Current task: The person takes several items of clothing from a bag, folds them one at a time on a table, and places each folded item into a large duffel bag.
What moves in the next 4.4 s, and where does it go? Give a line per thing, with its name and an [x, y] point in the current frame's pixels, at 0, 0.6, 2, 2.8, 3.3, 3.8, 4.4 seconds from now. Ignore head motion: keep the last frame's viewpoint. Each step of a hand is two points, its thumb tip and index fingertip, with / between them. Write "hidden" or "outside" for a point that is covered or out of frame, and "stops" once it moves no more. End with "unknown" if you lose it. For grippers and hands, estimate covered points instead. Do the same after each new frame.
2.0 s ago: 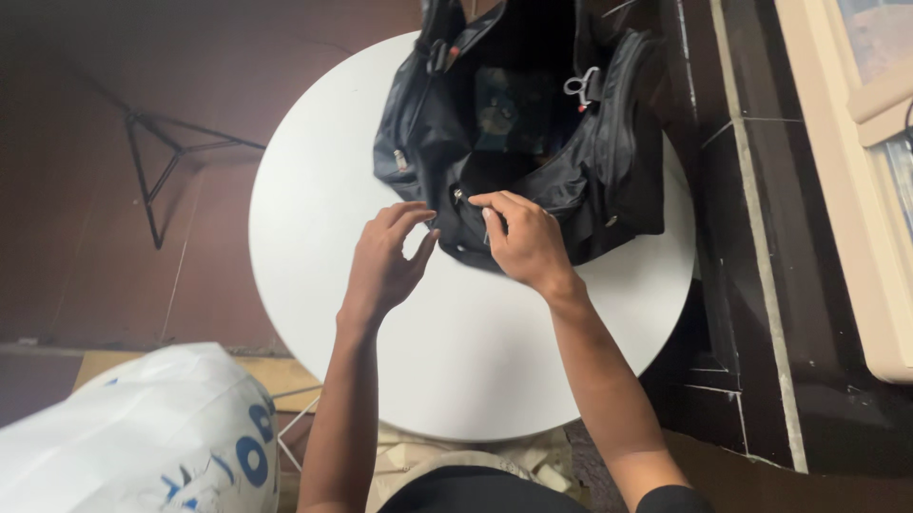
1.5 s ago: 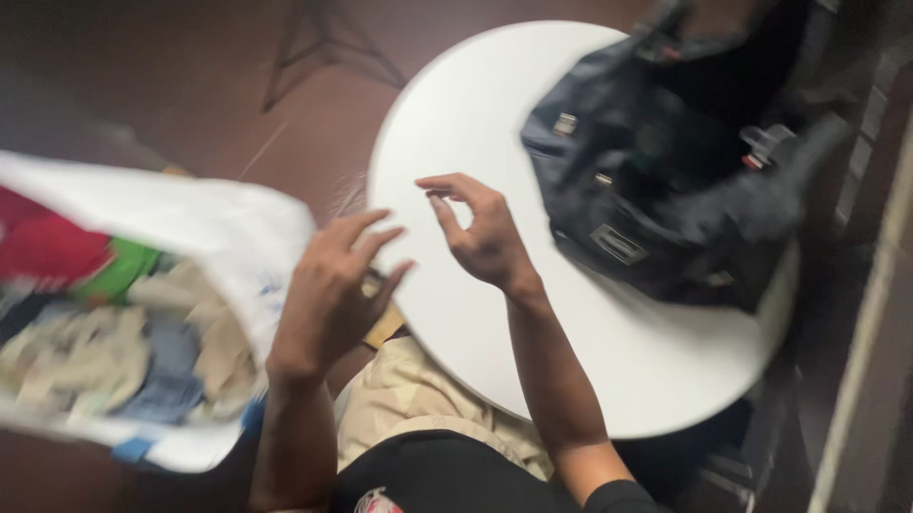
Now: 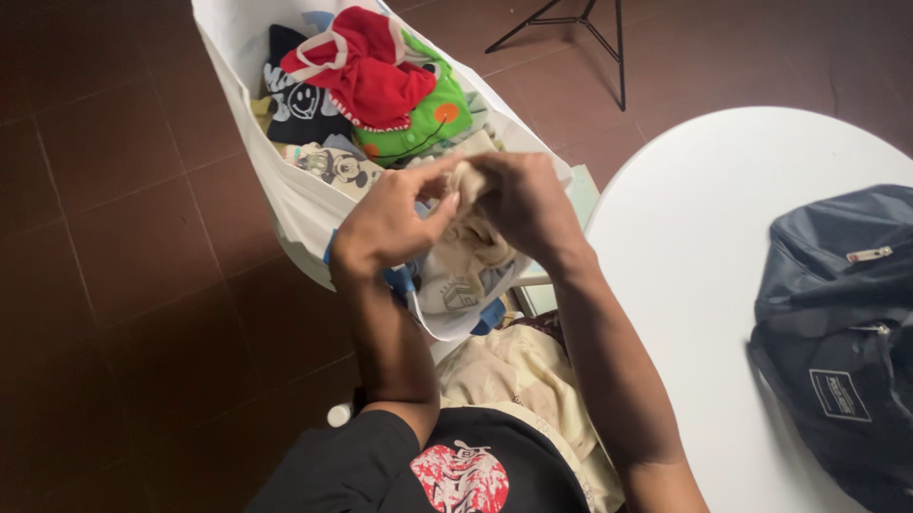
beige Mickey baby onesie: [474, 214] [597, 179] [795, 396] [712, 387] [703, 388] [695, 388] [691, 387]
left hand: [454, 205]/[456, 153] [545, 190]/[542, 149] [776, 368]/[789, 358] [737, 286]/[741, 278] [737, 334]/[765, 298] [735, 366]/[762, 317] [697, 400]/[729, 362]
right hand: [479, 192]/[464, 162] [671, 128]/[683, 93] [867, 442]/[827, 420] [842, 464]/[838, 453] [773, 391]/[782, 378] [752, 401]/[802, 411] [720, 385]/[759, 373]

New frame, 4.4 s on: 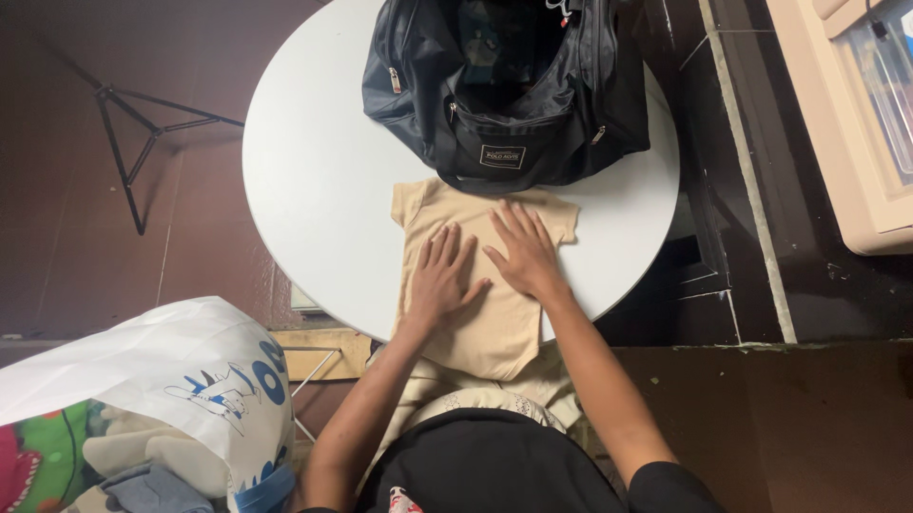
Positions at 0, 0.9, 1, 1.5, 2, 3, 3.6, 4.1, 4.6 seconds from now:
beige Mickey baby onesie: [478, 274] [502, 274] [505, 275] [512, 284] [499, 265] [493, 268] [500, 267] [483, 268] [483, 266]
left hand: [487, 279]/[469, 233] [494, 264]/[490, 232] [488, 281]/[471, 243] [431, 283]/[429, 272] [416, 211]/[402, 200] [443, 268]/[415, 231] [414, 253]/[406, 242] [394, 254]/[369, 234] [422, 262]/[420, 230]
right hand: [486, 249]/[492, 210] [500, 217]/[493, 188] [503, 229]/[502, 192] [531, 246]/[550, 212] [508, 229]/[534, 190] [522, 230]/[549, 197] [436, 277]/[436, 228] [430, 277]/[438, 225] [429, 258]/[411, 222]

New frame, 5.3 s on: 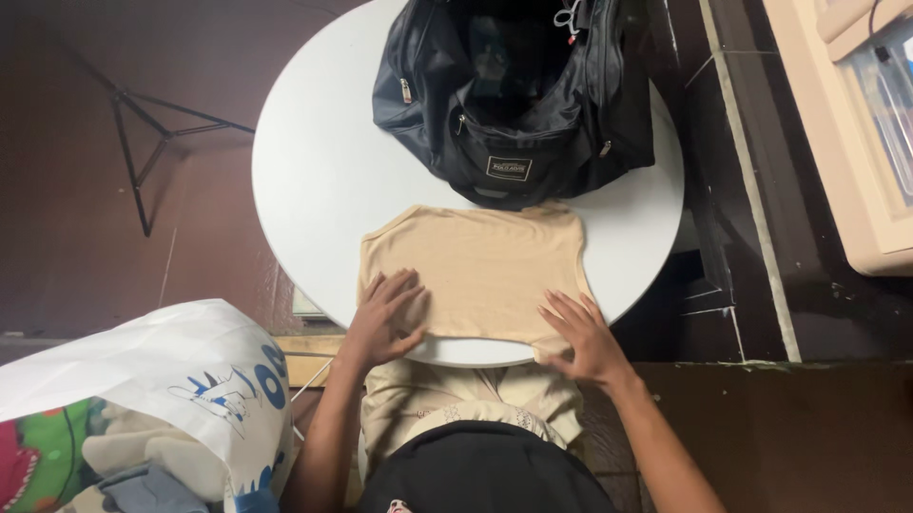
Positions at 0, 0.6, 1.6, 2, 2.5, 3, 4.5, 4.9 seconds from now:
left hand: [419, 321]/[420, 276] [424, 305]/[427, 294] [429, 222]/[430, 214] [467, 230]/[458, 211] [480, 261]/[463, 215] [446, 268]/[465, 244] [488, 292]/[474, 249] [478, 293]/[465, 251]
right hand: [539, 357]/[539, 305] [583, 342]/[564, 324] [574, 225]/[576, 220] [578, 217]/[586, 203] [538, 245]/[564, 206] [531, 261]/[540, 232] [515, 263]/[513, 237] [494, 317]/[496, 278]

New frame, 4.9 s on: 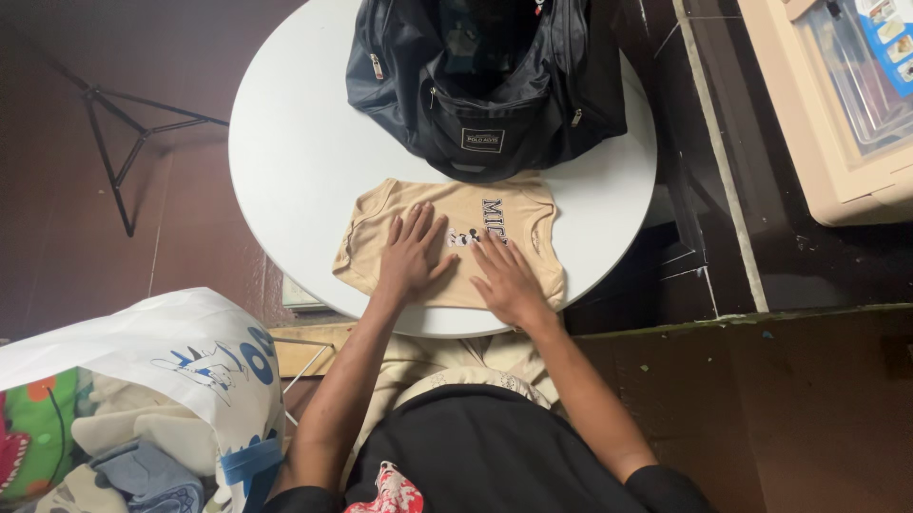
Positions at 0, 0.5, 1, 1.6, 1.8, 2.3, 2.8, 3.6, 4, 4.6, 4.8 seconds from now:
beige Mickey baby onesie: [451, 242] [448, 245] [453, 249] [479, 256] [477, 266] [479, 308] [470, 265] [463, 256] [464, 268] [466, 266] [469, 259]
left hand: [455, 255]/[441, 213] [448, 259]/[432, 218] [426, 319]/[427, 271] [400, 288]/[404, 277] [393, 278]/[396, 262] [380, 262]/[387, 250] [409, 195]/[407, 181] [407, 203]/[410, 193] [398, 223]/[400, 214] [481, 252]/[476, 215] [476, 248]/[470, 208]
right hand: [472, 278]/[473, 240] [527, 298]/[526, 279] [528, 318]/[520, 299] [546, 293]/[545, 290] [567, 274]/[549, 278] [600, 247]/[575, 240] [557, 192]/[555, 209] [550, 181]/[555, 183] [562, 236]/[558, 228] [498, 253]/[508, 214] [498, 243]/[513, 202]

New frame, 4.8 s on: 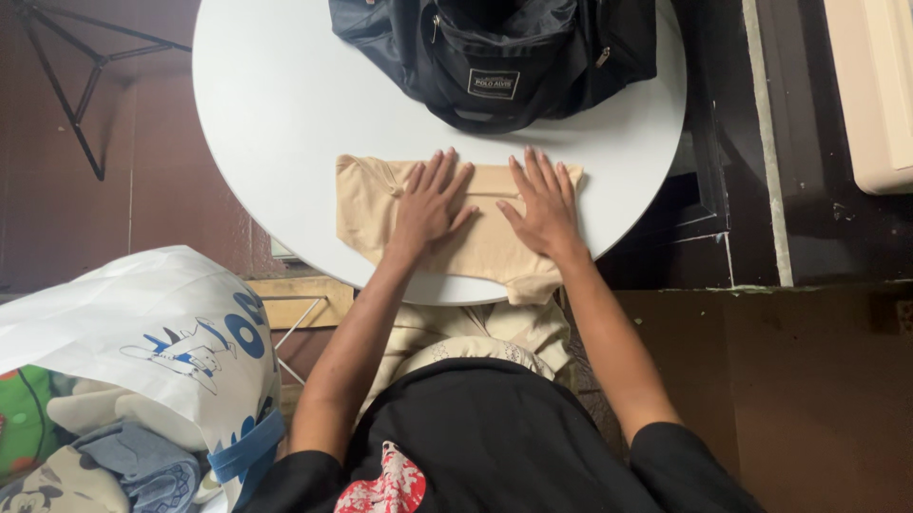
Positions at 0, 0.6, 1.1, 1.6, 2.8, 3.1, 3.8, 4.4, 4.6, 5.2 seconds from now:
beige Mickey baby onesie: [468, 221] [467, 208] [461, 210] [457, 203] [456, 198] [460, 196] [461, 187] [479, 190] [479, 191] [486, 181]
left hand: [475, 208]/[468, 165] [443, 190]/[424, 141] [417, 195]/[409, 152] [414, 185]/[407, 146] [397, 239]/[397, 235] [402, 216]/[402, 203] [450, 236]/[441, 191] [386, 214]/[358, 186] [386, 213]/[352, 192] [388, 221]/[377, 208]
right hand: [499, 203]/[515, 157] [501, 192]/[518, 143] [504, 191]/[518, 144] [510, 180]/[520, 141] [566, 238]/[561, 235] [560, 194]/[561, 180] [506, 217]/[530, 166] [510, 201]/[522, 164] [453, 189]/[451, 165] [390, 155]/[364, 150]

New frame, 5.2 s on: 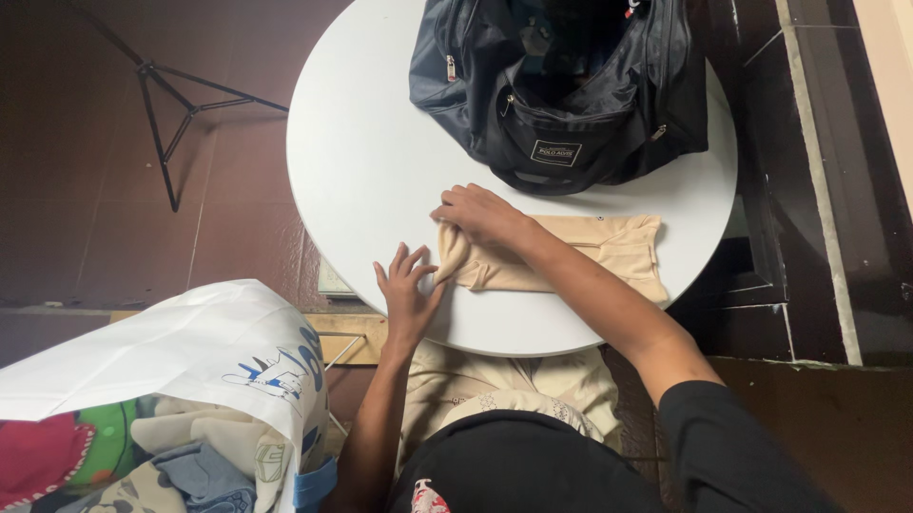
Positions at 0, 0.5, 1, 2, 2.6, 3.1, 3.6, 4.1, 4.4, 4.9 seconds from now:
beige Mickey baby onesie: [549, 254] [502, 268] [546, 265] [558, 263] [559, 264] [557, 263] [562, 265] [554, 273] stops
left hand: [448, 285]/[438, 271] [401, 267]/[391, 263] [587, 297]/[579, 294] [521, 266]/[531, 237] [524, 303]/[525, 290] [490, 266]/[489, 256] [524, 281]/[520, 246] [524, 290]/[526, 251] [526, 292]/[514, 250] [511, 261]/[500, 240]
right hand: [458, 223]/[433, 217] [449, 204]/[444, 197] [585, 222]/[572, 220] [549, 287]/[563, 240] [551, 291]/[567, 242] [550, 290]/[565, 242] [559, 287]/[553, 245] [543, 279]/[545, 240] [546, 262]/[565, 219] [583, 255]/[593, 224]

